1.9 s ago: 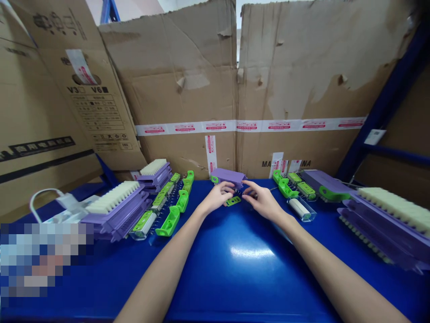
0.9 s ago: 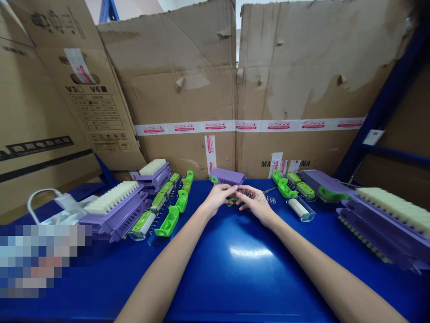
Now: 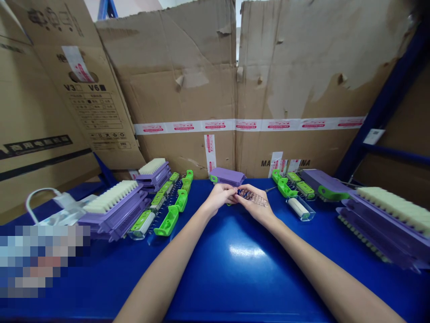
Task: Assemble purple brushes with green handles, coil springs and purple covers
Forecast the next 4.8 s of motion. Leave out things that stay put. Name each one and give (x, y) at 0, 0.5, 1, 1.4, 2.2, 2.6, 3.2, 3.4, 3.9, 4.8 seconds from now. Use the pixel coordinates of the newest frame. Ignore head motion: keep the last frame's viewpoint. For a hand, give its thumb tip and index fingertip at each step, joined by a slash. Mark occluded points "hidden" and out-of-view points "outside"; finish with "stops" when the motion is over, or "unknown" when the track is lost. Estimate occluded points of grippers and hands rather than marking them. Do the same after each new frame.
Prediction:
left hand: (242, 189)/(238, 194) (242, 186)/(238, 191) (238, 195)/(239, 190) (233, 200)/(233, 198) stops
right hand: (237, 195)/(236, 191) (239, 194)/(238, 191) (239, 201)/(236, 196) (242, 196)/(241, 191) (235, 204)/(235, 199) (235, 203)/(235, 197) (237, 202)/(236, 194) stops

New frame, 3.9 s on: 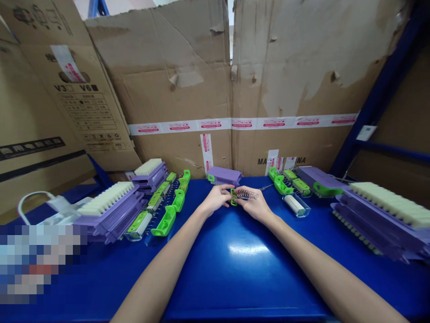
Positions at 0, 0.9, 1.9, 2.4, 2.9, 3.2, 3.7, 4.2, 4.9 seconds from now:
metal coil spring: (246, 195) (244, 196) (246, 195) (248, 200) (243, 206) (243, 207) (241, 189) (239, 198) (234, 195)
left hand: (232, 198)/(236, 188) (231, 199)/(237, 190) (241, 205)/(243, 198) (238, 204)/(243, 197) (239, 204)/(243, 198) (238, 205)/(243, 199) (236, 206)/(244, 197) (236, 202)/(242, 194) (239, 198)/(241, 197)
right hand: (234, 199)/(233, 193) (236, 198)/(232, 192) (234, 203)/(239, 197) (233, 203)/(237, 197) (231, 202)/(240, 198) (230, 202)/(238, 198) (233, 197)/(238, 194) (235, 200)/(231, 196) (237, 200)/(231, 196)

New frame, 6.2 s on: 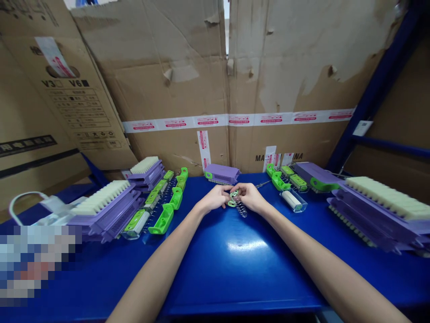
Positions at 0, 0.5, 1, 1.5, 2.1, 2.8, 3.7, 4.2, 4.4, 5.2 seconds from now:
metal coil spring: (240, 205) (222, 185) (226, 177) (238, 162) (250, 180) (239, 185) (233, 186) hidden hidden hidden
flat green plastic plate: (233, 198) (229, 194) (231, 191) (247, 180) (266, 184) (251, 188) (238, 185) (237, 184) (239, 185) (239, 189)
left hand: (231, 202)/(240, 192) (229, 195)/(235, 189) (231, 194)/(231, 186) (226, 185)/(225, 183) (212, 181)/(210, 177) (219, 186)/(222, 172) (229, 190)/(231, 180) (230, 191)/(231, 181) stops
right hand: (230, 199)/(230, 194) (230, 197)/(228, 184) (228, 196)/(230, 178) (239, 181)/(247, 167) (258, 188)/(264, 172) (244, 195)/(243, 176) (237, 190)/(243, 171) (236, 187)/(238, 179) (239, 185)/(241, 178) (241, 183)/(245, 177)

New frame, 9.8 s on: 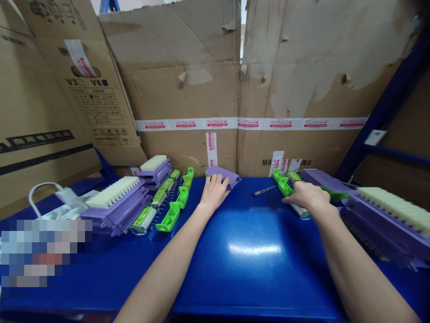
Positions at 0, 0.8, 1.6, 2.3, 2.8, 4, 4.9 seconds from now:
purple brush body: (222, 177) (222, 176) (220, 179) (220, 187) (221, 191) (221, 192) (221, 187)
small white-bristled brush head: (300, 209) (249, 188) (250, 189) (251, 190) (246, 192) (245, 192) (243, 189)
clear plastic cap: (304, 214) (245, 184) (280, 203) stops
left hand: (228, 190)/(228, 178) (227, 188)/(228, 178) (233, 194)/(228, 183) (229, 197)/(234, 174) (238, 203)/(239, 180) (238, 201)/(238, 181) (238, 197)/(236, 178)
right hand: (286, 198)/(293, 192) (252, 183)/(245, 182) (272, 188)/(277, 187) (250, 184)/(250, 178) (246, 184)/(247, 181) (245, 187)/(248, 180) (245, 182)/(246, 174)

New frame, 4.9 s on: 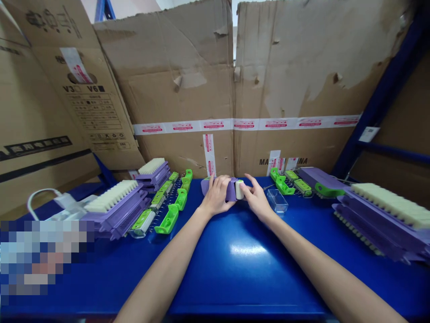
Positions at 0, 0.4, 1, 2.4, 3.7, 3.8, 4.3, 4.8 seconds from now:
purple brush body: (218, 188) (218, 189) (218, 188) (212, 189) (219, 192) (220, 192) (221, 194) (223, 196)
small white-bristled brush head: (239, 189) (241, 190) (241, 191) (233, 186) (241, 193) (242, 193) (244, 197) (247, 196)
clear plastic cap: (277, 200) (277, 200) (277, 200) hidden (245, 195) (245, 195) (245, 197) (248, 197)
left hand: (236, 198)/(233, 179) (234, 198)/(236, 184) (237, 196)/(236, 183) (229, 193)/(228, 176) (241, 205)/(240, 181) (241, 206)/(241, 181) (244, 207)/(243, 185) (245, 207)/(240, 182)
right hand: (242, 183)/(242, 175) (244, 180)/(233, 187) (243, 183)/(239, 185) (257, 180)/(262, 177) (245, 185)/(250, 170) (244, 186)/(249, 171) (242, 187)/(245, 172) (240, 189)/(246, 174)

